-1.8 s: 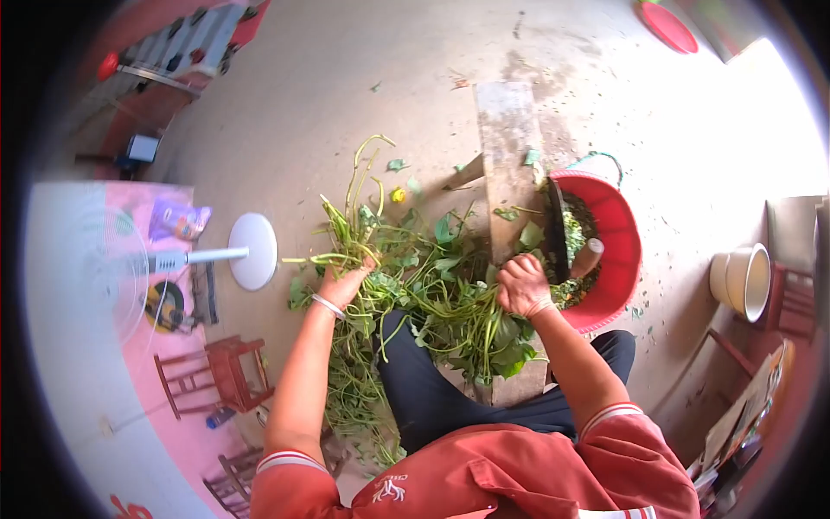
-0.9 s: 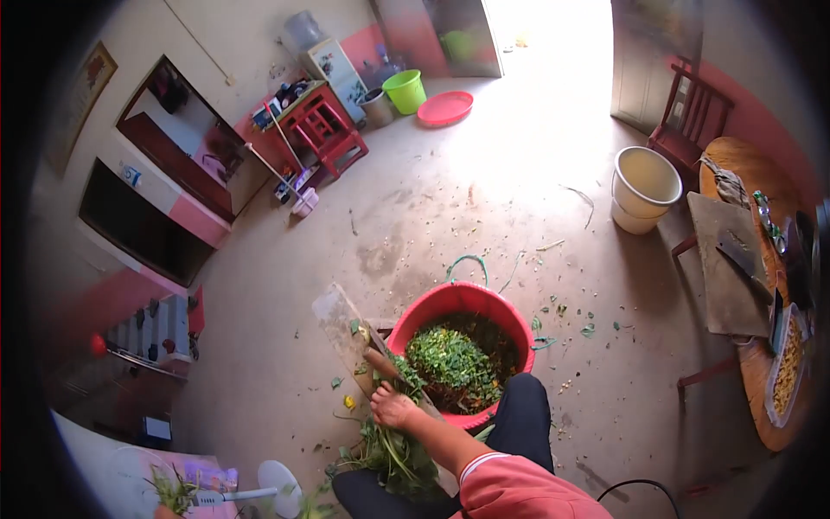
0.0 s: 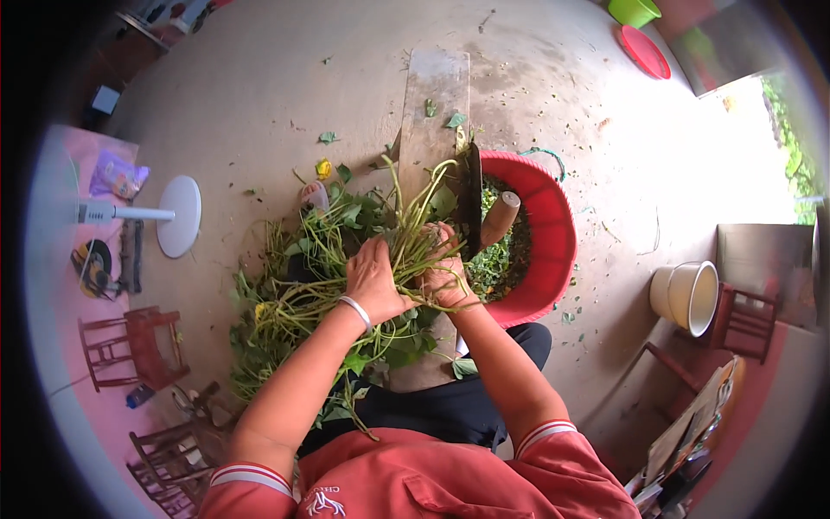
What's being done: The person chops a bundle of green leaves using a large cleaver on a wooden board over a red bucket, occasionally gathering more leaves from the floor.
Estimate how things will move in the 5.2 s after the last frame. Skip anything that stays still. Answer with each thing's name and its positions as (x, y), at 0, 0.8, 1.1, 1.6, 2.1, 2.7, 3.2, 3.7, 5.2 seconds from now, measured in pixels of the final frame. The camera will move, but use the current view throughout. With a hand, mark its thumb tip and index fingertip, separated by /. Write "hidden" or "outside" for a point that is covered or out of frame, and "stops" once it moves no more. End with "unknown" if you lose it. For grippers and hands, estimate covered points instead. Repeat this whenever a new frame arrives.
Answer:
cleaver with wooden handle: (477, 208) (477, 208) (477, 208) (472, 190) (511, 139) (489, 173) (478, 203) stops
bundle of leafy green vines: (344, 296) (330, 300) (333, 297) (341, 287) (342, 277) (349, 252) (367, 274) stops
left hand: (412, 295)/(388, 246) (417, 288)/(407, 252) (453, 286)/(422, 229) (433, 276)/(421, 234) (419, 271)/(428, 254) (416, 227)/(421, 198) (410, 230)/(405, 190) (390, 222)/(394, 192) (392, 244)/(394, 197)
right hand: (403, 268)/(403, 237) (441, 298)/(392, 241) (440, 270)/(430, 233) (468, 213)/(477, 181) (500, 49)/(511, 56) (468, 191)/(480, 174) (487, 207)/(484, 205) (434, 207)/(434, 207) (405, 228)/(404, 227)

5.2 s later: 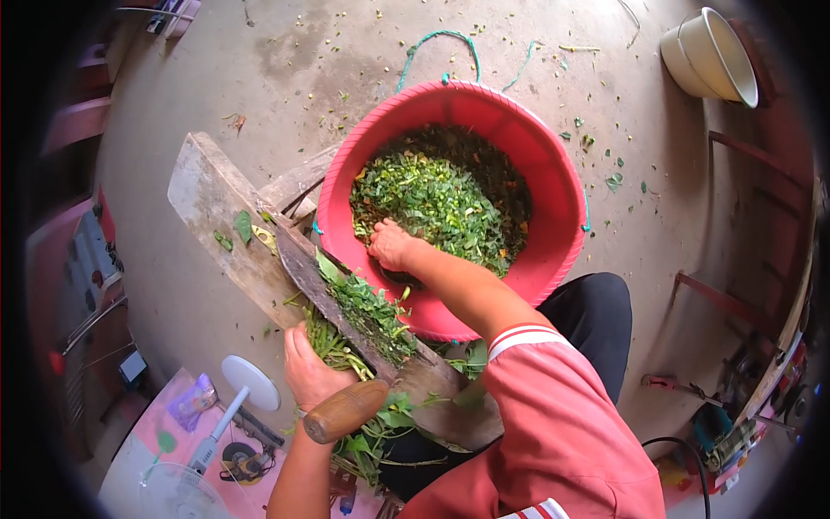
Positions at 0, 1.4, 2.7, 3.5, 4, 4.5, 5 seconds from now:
cleaver with wooden handle: (340, 324) (340, 324) (324, 180) (346, 178) (375, 240) (358, 302) (342, 168)
bundle of leafy green vines: (353, 409) (325, 375) (334, 375) (337, 370) (325, 369) (331, 376) (335, 374)
left hand: (350, 355)/(307, 322) (368, 325)/(325, 290) (374, 308)/(356, 284) (366, 279)/(343, 259) (359, 264)/(335, 248) (383, 313)/(341, 289) (390, 322)/(366, 299)
right hand: (378, 259)/(378, 257) (463, 342)/(473, 333) (155, 166)/(162, 157) (176, 191)/(181, 184) (312, 376)/(276, 331) (370, 399)/(338, 420) (167, 184)/(181, 173)

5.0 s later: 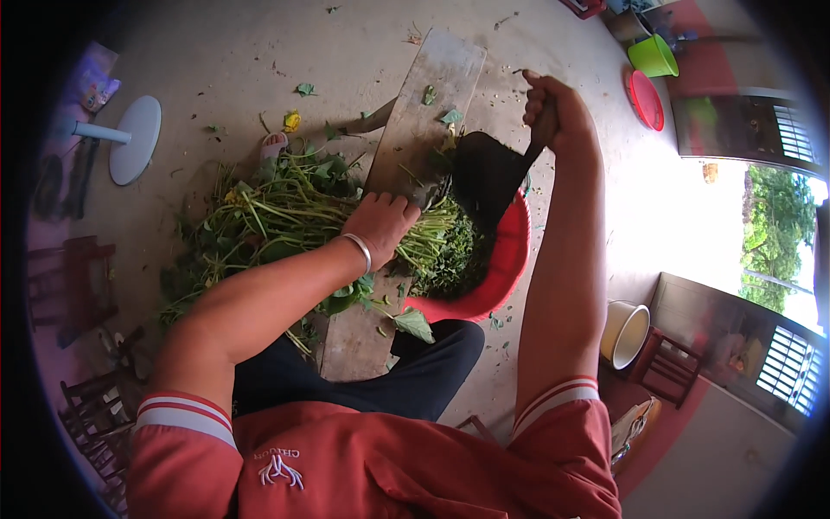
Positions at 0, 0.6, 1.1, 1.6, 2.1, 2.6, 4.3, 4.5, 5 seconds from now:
cleaver with wooden handle: (495, 171) (462, 198) (452, 196) (475, 171) (441, 209) (449, 212) (484, 175) (470, 184) (480, 178)
left hand: (390, 240)/(405, 214) (397, 213)/(410, 199) (406, 213)/(415, 199) (417, 208)/(424, 189) (423, 209)/(420, 192) (388, 231)/(395, 194) (403, 224)/(415, 207) (407, 215)/(418, 197) (404, 229)/(417, 212)
right hand: (516, 83)/(513, 87) (501, 164)/(494, 169) (479, 178)/(473, 183) (508, 85)/(507, 91) (388, 222)/(418, 182) (432, 247)/(455, 230) (526, 92)/(530, 99) (500, 116)/(506, 122) (515, 99)/(518, 102)

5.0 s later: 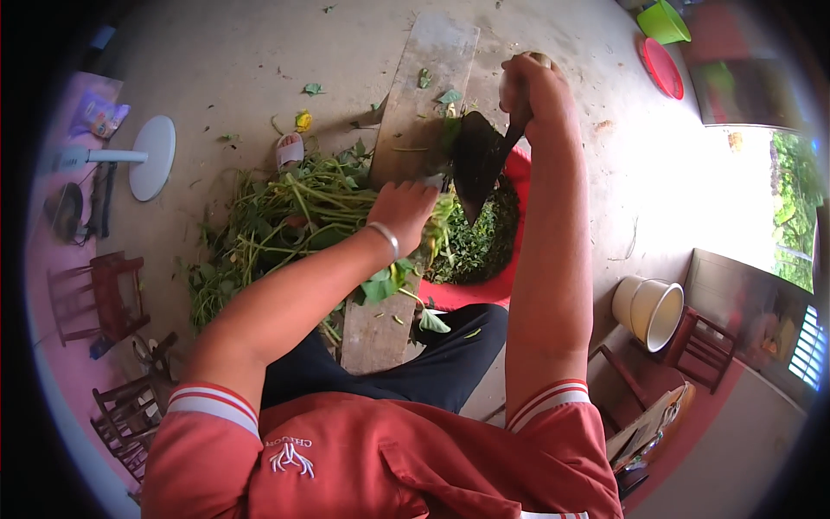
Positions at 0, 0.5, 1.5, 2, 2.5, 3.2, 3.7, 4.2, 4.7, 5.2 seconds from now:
cleaver with wooden handle: (482, 156) (465, 162) (486, 157) (456, 183) (457, 185) (457, 182) (453, 187) (438, 168) (453, 176) (476, 144)
bundle of leafy green vines: (305, 214) (306, 210) (309, 213) (303, 214) (309, 212) (309, 210) (311, 207) (316, 197) (305, 203) (308, 202)
left hand: (416, 216)/(428, 197) (415, 203)/(419, 181) (400, 226)/(411, 201) (404, 221)/(415, 201) (415, 210)/(423, 192) (416, 210)/(427, 193) (421, 205)/(429, 185) (406, 183)/(416, 157) (394, 224)/(392, 186) (397, 223)/(406, 193)
right hand: (508, 70)/(513, 73) (420, 227)/(441, 195) (511, 67)/(521, 58) (480, 158)/(493, 147) (483, 154)/(505, 145) (477, 162)/(494, 157) (468, 174)/(485, 171) (395, 171)/(423, 146) (435, 223)/(456, 208) (494, 56)/(506, 45)

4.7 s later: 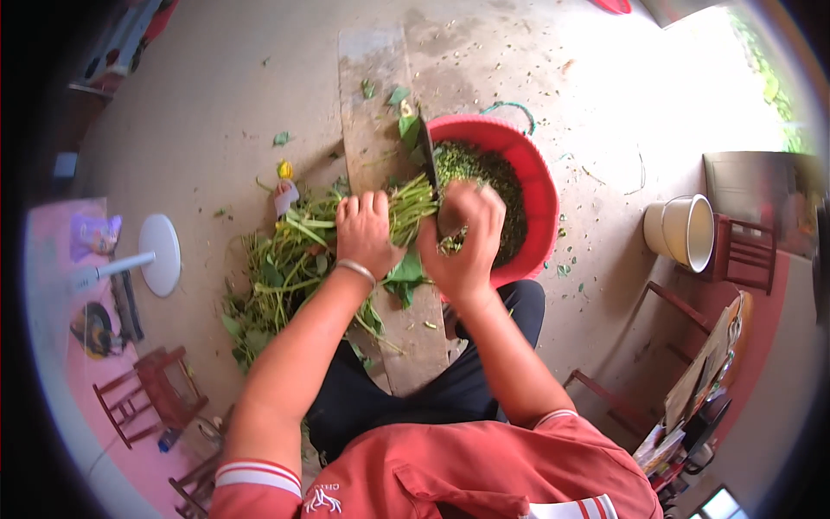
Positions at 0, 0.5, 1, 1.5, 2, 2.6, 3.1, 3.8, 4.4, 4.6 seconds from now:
cleaver with wooden handle: (431, 169) (440, 129) (453, 146) (434, 164) (432, 174) (439, 156) (439, 141) (433, 168) stops
bundle of leafy green vines: (305, 247) (307, 244) (311, 256) (307, 254) (312, 256) (310, 257) (309, 250) (320, 241) stops
left hand: (396, 235)/(380, 200) (397, 233)/(394, 202) (395, 229)/(402, 204) (399, 220)/(404, 196) (407, 214)/(410, 192) (412, 212)/(413, 190) (416, 219)/(418, 196) (402, 244)/(392, 181) (405, 235)/(390, 178) (415, 237)/(397, 182)
right hand: (425, 220)/(436, 198) (413, 40)/(422, 25) (435, 59)/(447, 37) (435, 160)/(444, 142) (420, 134)/(439, 117) (431, 90)/(443, 78) (418, 62)/(434, 57) (415, 288)/(421, 278) (410, 265)/(433, 239) (382, 280)/(403, 250)

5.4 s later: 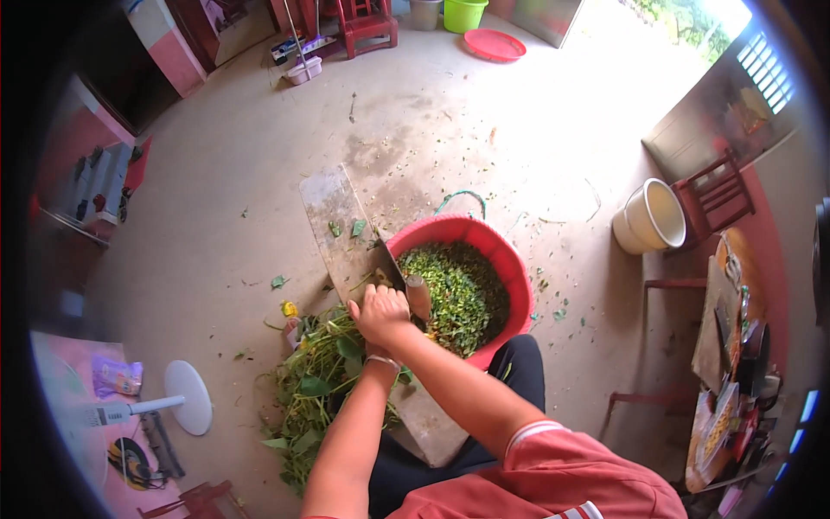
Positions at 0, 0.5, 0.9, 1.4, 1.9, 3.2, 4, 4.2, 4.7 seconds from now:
bundle of leafy green vines: (331, 363) (320, 376) (318, 378) (329, 376) (330, 370) (329, 366) (329, 366) (327, 367) (328, 358)
left hand: (404, 308)/(388, 284) (408, 352)/(372, 305) (405, 337)/(386, 308) (395, 344)/(389, 319) (396, 330)/(390, 308) (403, 318)/(395, 299) (405, 319)/(399, 301) (406, 315)/(397, 297) (392, 327)/(373, 287)
right hand: (350, 303)/(367, 292) (371, 313)/(375, 305) (382, 319)/(377, 307) (406, 245)/(399, 227) (397, 231)/(395, 230) (378, 202)/(382, 209) (365, 199)/(371, 205) (408, 291)/(407, 293) (372, 316)/(378, 282)

